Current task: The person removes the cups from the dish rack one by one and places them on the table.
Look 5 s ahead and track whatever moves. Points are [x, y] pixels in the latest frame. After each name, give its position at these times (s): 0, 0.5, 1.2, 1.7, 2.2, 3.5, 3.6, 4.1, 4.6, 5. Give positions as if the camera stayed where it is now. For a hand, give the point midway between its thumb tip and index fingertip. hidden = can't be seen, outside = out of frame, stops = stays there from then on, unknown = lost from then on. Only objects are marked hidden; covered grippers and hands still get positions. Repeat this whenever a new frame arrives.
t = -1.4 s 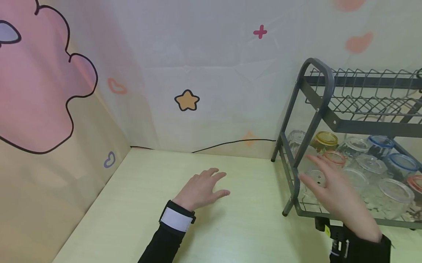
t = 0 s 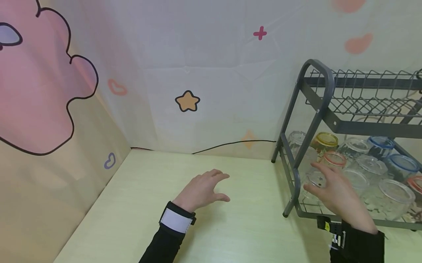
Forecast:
short faceted clear glass: [315, 186] [317, 186] [296, 183] [261, 179] [252, 170] [243, 168] [242, 168] [238, 167] [224, 165] [215, 164]
left hand: [230, 184] [231, 183] [240, 188] [244, 178] [246, 168] [242, 160] [242, 161] [238, 160] [227, 158] [219, 156]
right hand: [303, 170] [309, 167] [299, 164] [269, 162] [261, 155] [257, 155] [258, 155] [268, 156] [281, 156] [296, 157]

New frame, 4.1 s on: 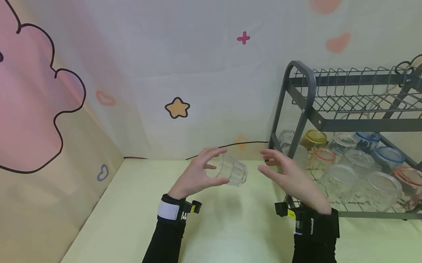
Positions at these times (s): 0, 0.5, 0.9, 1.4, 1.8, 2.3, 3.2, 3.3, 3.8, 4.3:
short faceted clear glass: [229, 170] [216, 170] [207, 168] [197, 168] [193, 171] [184, 172] [171, 176] stops
left hand: [230, 163] [219, 162] [211, 160] [205, 160] [202, 162] [193, 162] [181, 165] stops
right hand: [260, 157] [272, 157] [286, 157] [312, 156] [326, 155] [337, 157] [324, 164] [323, 164] [324, 167] [330, 163]

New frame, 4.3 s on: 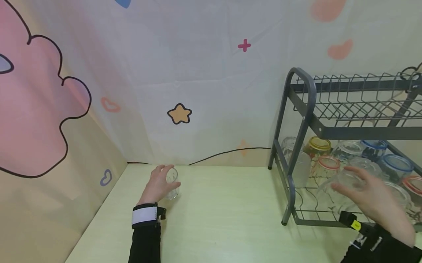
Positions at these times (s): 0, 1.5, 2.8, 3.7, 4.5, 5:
smooth clear glass: [338, 190] [288, 175] [253, 167] [244, 166] [235, 165] [219, 173]
left hand: [182, 172] [228, 174] [239, 170] [236, 166] [229, 165] [222, 168]
right hand: [335, 171] [299, 157] [266, 153] [257, 153] [265, 156] [300, 157]

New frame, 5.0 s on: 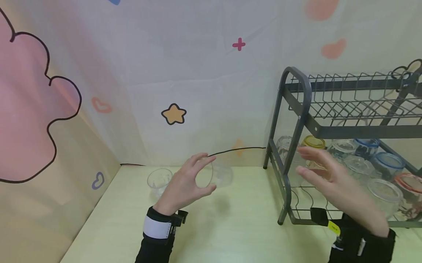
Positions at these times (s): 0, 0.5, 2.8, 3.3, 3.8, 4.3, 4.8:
smooth clear glass: [215, 175] [204, 177] [187, 183] stops
tall clear glass: [381, 198] [381, 198] hidden [380, 192] [354, 182] [311, 179] [273, 171]
left hand: [218, 169] [210, 170] [199, 177] [199, 176] [204, 174] [211, 169] [238, 166]
right hand: [296, 157] [358, 157] unknown

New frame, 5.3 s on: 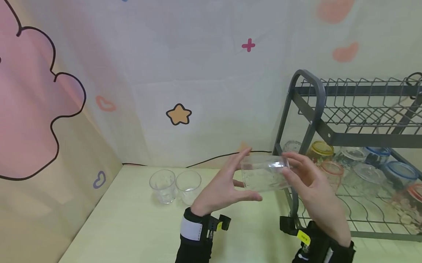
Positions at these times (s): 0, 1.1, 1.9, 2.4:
tall clear glass: [265, 173] [252, 171] [238, 174] [234, 180]
left hand: [257, 169] [248, 164] [242, 168] [240, 175]
right hand: [281, 158] [288, 163] [316, 164] [330, 166]

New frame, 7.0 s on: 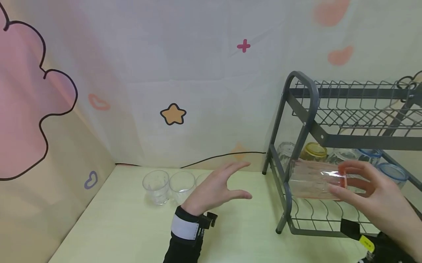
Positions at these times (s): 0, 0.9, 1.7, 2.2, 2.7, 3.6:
tall pink-tinted glass: [318, 180] [288, 179] [270, 175] [257, 170] [247, 174] [241, 184]
left hand: [251, 177] [266, 179] [258, 175] [248, 170] [244, 169] [242, 179]
right hand: [328, 172] [297, 167] [288, 165] [315, 162] [306, 159] [291, 159]

